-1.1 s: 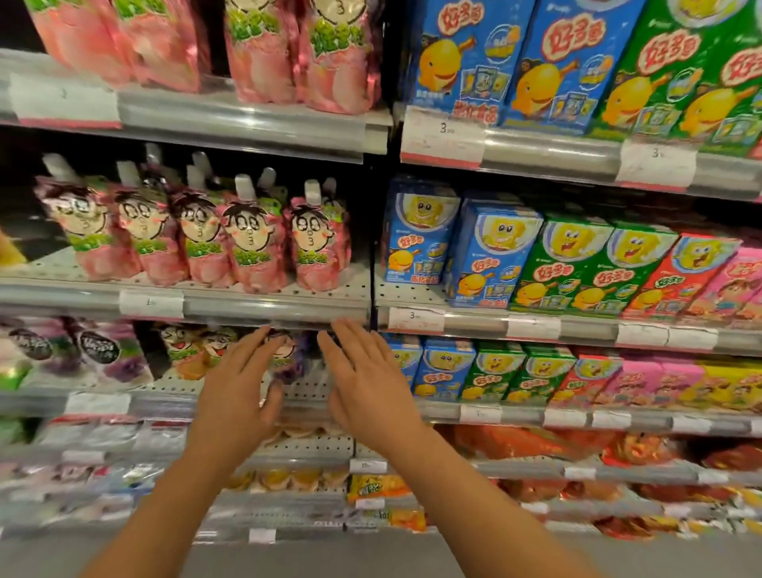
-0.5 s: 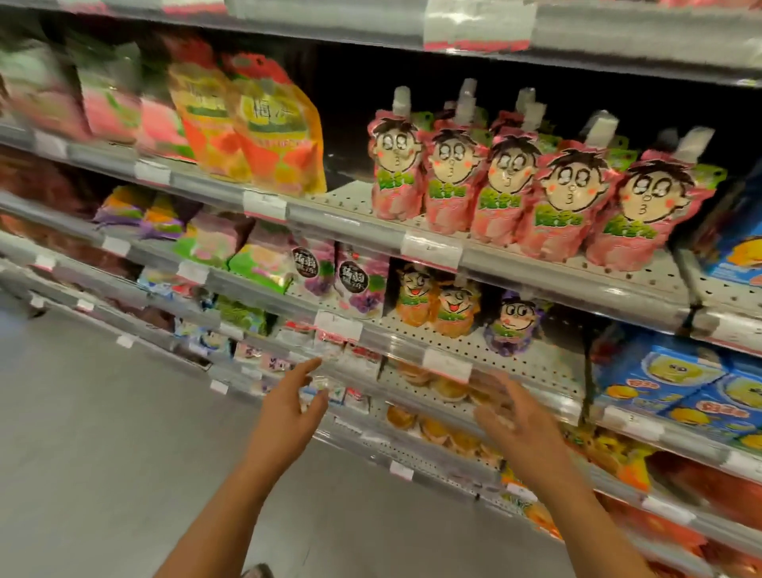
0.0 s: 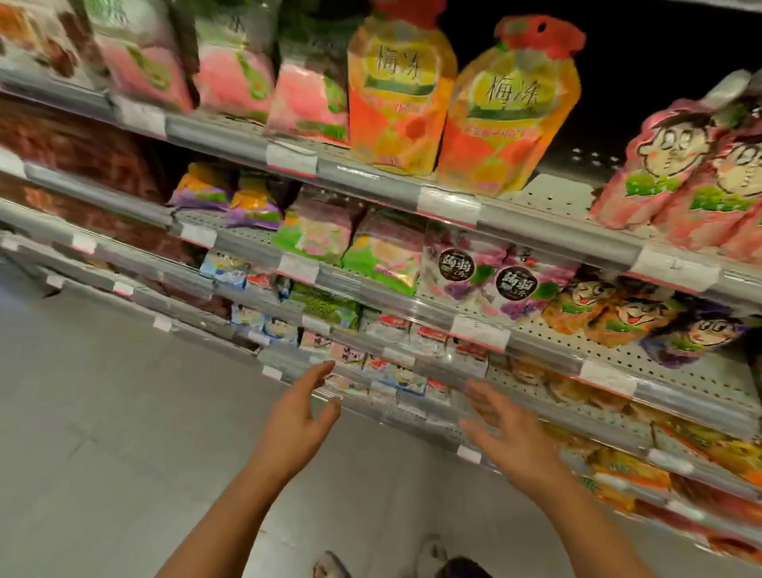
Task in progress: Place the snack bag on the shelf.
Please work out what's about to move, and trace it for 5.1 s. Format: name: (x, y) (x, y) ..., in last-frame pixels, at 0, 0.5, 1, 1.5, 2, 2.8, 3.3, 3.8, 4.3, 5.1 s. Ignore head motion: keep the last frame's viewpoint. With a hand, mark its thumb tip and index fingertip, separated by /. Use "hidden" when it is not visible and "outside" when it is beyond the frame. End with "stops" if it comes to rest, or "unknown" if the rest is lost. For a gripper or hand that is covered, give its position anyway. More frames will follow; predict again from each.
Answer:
white White Rabbit candy bag: (264, 282) (264, 282) (264, 282) (264, 282) (270, 269) (396, 412) (412, 420) (408, 379) (371, 359) (371, 359)
blue Pop candy bag with cartoon boy: (408, 380) (408, 380) (408, 380) (408, 380) (408, 380) (408, 380) (394, 372) (368, 368) (350, 365) (314, 350)
left hand: (337, 398)/(334, 361) (270, 364)/(268, 337) (227, 344)/(231, 324) (251, 321)/(244, 289) (280, 317)/(251, 289) (379, 384)/(384, 367) (387, 364)/(386, 368) (356, 361)/(353, 368) (341, 360)/(339, 367) (300, 351)/(294, 360)
right hand: (460, 418)/(463, 381) (360, 366)/(365, 349) (299, 367)/(302, 361) (256, 291)/(266, 295) (264, 287)/(280, 292) (387, 421)/(397, 421) (409, 426)/(421, 436) (413, 385)/(422, 382) (414, 393)/(425, 381) (321, 360)/(323, 355)

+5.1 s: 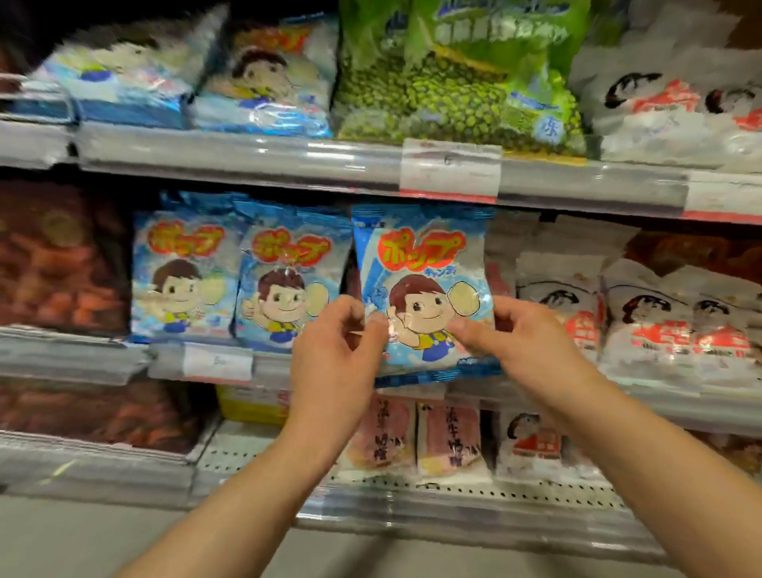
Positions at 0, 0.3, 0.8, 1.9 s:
blue Pop candy bag with cartoon boy: (425, 292) (327, 253) (296, 263) (268, 170)
left hand: (378, 312)/(364, 344) (271, 265)/(262, 284) (247, 275)/(240, 296) (177, 211)/(180, 235)
right hand: (448, 323)/(444, 314) (350, 292)/(358, 279) (324, 298)/(344, 299) (327, 245)/(329, 223)

